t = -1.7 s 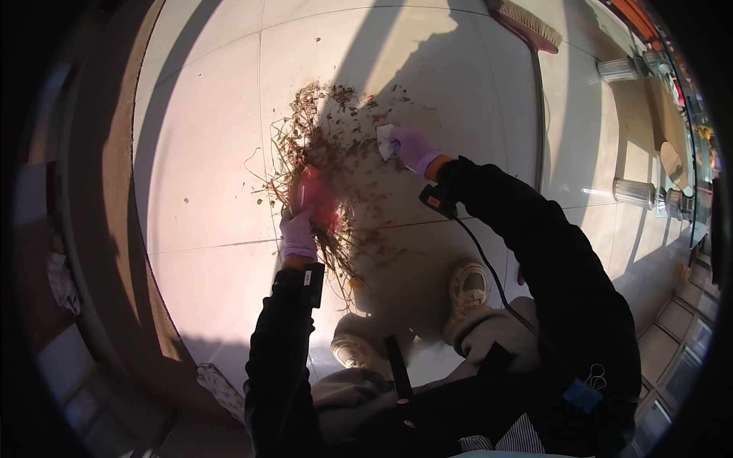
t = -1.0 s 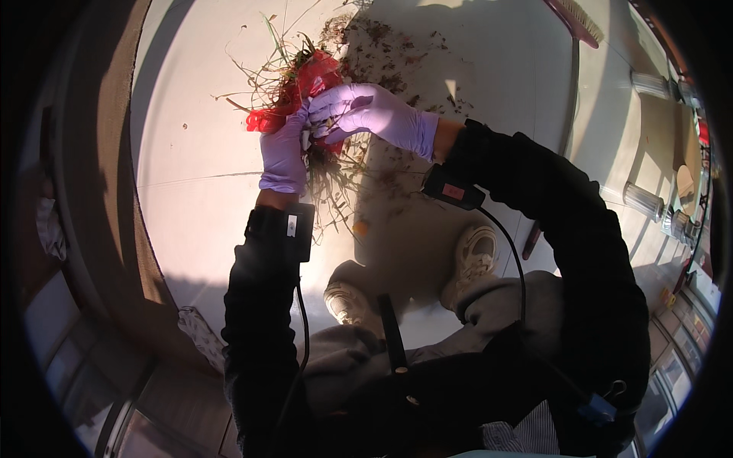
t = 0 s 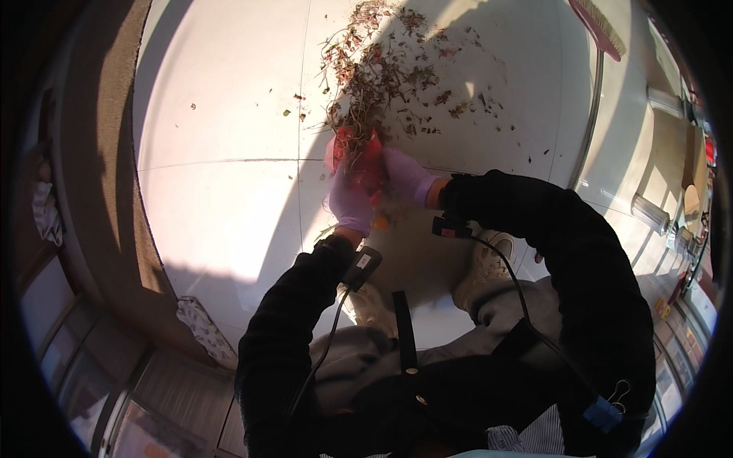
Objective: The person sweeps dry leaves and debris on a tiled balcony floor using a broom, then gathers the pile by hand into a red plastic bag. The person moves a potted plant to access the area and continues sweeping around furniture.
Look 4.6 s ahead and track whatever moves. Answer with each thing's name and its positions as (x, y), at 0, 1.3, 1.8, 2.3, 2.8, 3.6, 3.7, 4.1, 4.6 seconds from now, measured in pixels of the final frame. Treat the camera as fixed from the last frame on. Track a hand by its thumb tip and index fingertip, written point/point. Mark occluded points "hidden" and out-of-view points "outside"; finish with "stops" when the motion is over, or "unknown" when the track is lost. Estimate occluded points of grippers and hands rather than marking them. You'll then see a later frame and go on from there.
bunch of dry stems with red plastic bag: (357, 158) (258, 102) (181, 127) (96, 382) hidden hidden hidden hidden hidden
long-handled pink broom: (597, 103) (597, 103) (603, 111) outside (640, 441) hidden hidden hidden outside
pile of dry leaves and debris: (384, 71) (384, 71) (384, 71) (384, 71) (430, 387) hidden hidden hidden hidden
left hand: (356, 177)/(347, 156) (260, 107)/(271, 96) (170, 137)/(185, 121) (94, 397)/(98, 366) unknown
right hand: (383, 173)/(382, 153) (571, 111)/(570, 108) (572, 229)/(578, 224) (629, 175)/(634, 123) unknown

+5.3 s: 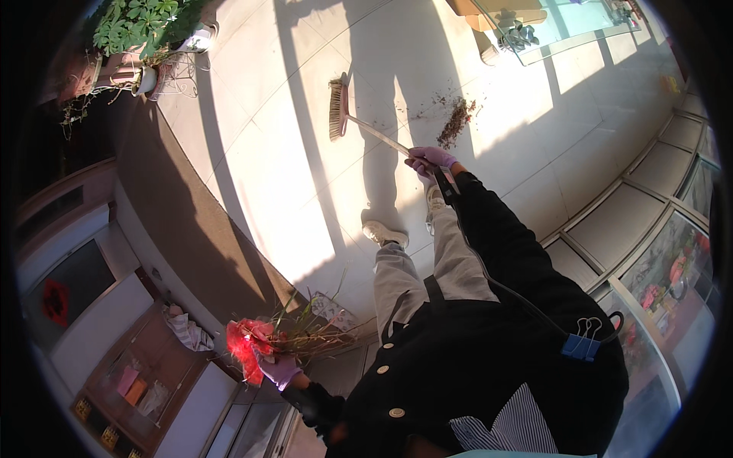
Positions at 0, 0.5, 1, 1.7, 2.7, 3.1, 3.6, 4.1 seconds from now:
bunch of dry stems with red plastic bag: (257, 342) (254, 297) (246, 291) (256, 280) (321, 149) (355, 96) (484, 20) (620, 34)
long-handled pink broom: (376, 133) (502, 164) (472, 204) (534, 239) (547, 105) (620, 118) (637, 123) (655, 91)
small orange scrap: (353, 195) (353, 195) (444, 160) (564, 171) hidden hidden hidden hidden
left hand: (272, 339)/(257, 332) (277, 297)/(259, 289) (274, 292)/(254, 282) (272, 283)/(262, 262) (328, 155)/(328, 134) (350, 92)/(351, 81) (484, 7)/(475, 7) (623, 34)/(610, 24)
right hand: (410, 149)/(408, 158) (522, 215)/(517, 208) (497, 231)/(495, 232) (545, 260)/(542, 262) (551, 137)/(552, 138) (616, 149)/(617, 150) (640, 160)/(639, 161) (651, 120)/(650, 119)

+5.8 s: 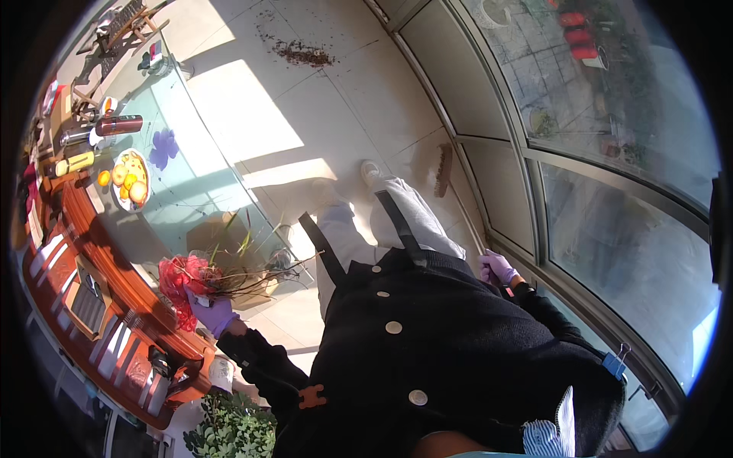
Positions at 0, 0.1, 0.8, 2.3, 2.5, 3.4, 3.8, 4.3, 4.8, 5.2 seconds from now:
bunch of dry stems with red plastic bag: (192, 281) (189, 274) (225, 187) (123, 122) (118, 133) (134, 79) (136, 106) (135, 100) (160, 48) (201, 126)
long-handled pink broom: (464, 214) (468, 224) (455, 182) (352, 39) outside outside outside outside outside outside
pile of dry leaves and debris: (301, 53) (301, 53) (301, 53) (301, 53) outside (271, 14) stops
left hand: (187, 285)/(189, 270) (189, 276)/(186, 264) (231, 192)/(226, 176) (122, 115)/(131, 111) (110, 130)/(126, 122) (124, 77)/(133, 76) (129, 105)/(135, 104) (132, 93)/(135, 104) (149, 47)/(155, 59) (198, 122)/(195, 132)
right hand: (479, 256)/(482, 259) (476, 264)/(481, 268) (454, 236)/(452, 222) (341, 54)/(349, 53) (342, 8)/(349, 8) outside outside outside outside outside

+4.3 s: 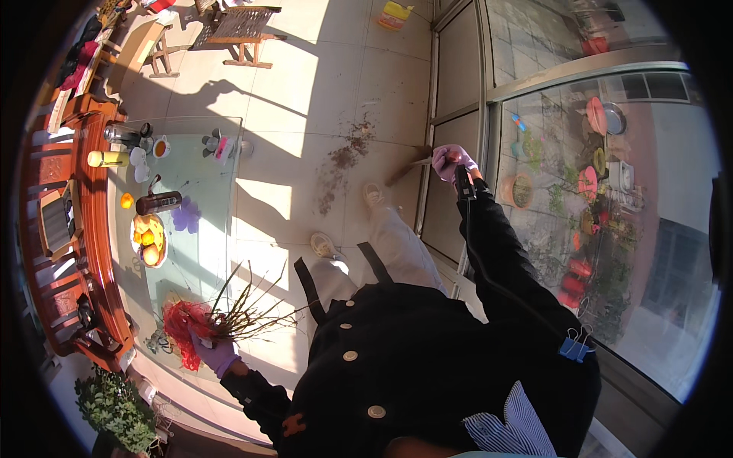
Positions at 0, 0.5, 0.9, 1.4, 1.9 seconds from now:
bunch of dry stems with red plastic bag: (195, 324) (227, 330) (242, 393) (277, 450) (257, 410)
long-handled pink broom: (421, 161) (410, 102) (316, 243) (305, 290) (293, 240)
left hand: (195, 324)/(192, 315) (220, 335)/(219, 322) (242, 396)/(236, 386) (279, 445)/(271, 442) (255, 415)/(250, 403)
right hand: (436, 151)/(443, 150) (432, 136)/(435, 136) (384, 252)/(381, 247) (343, 276)/(344, 273) (343, 251)/(338, 242)

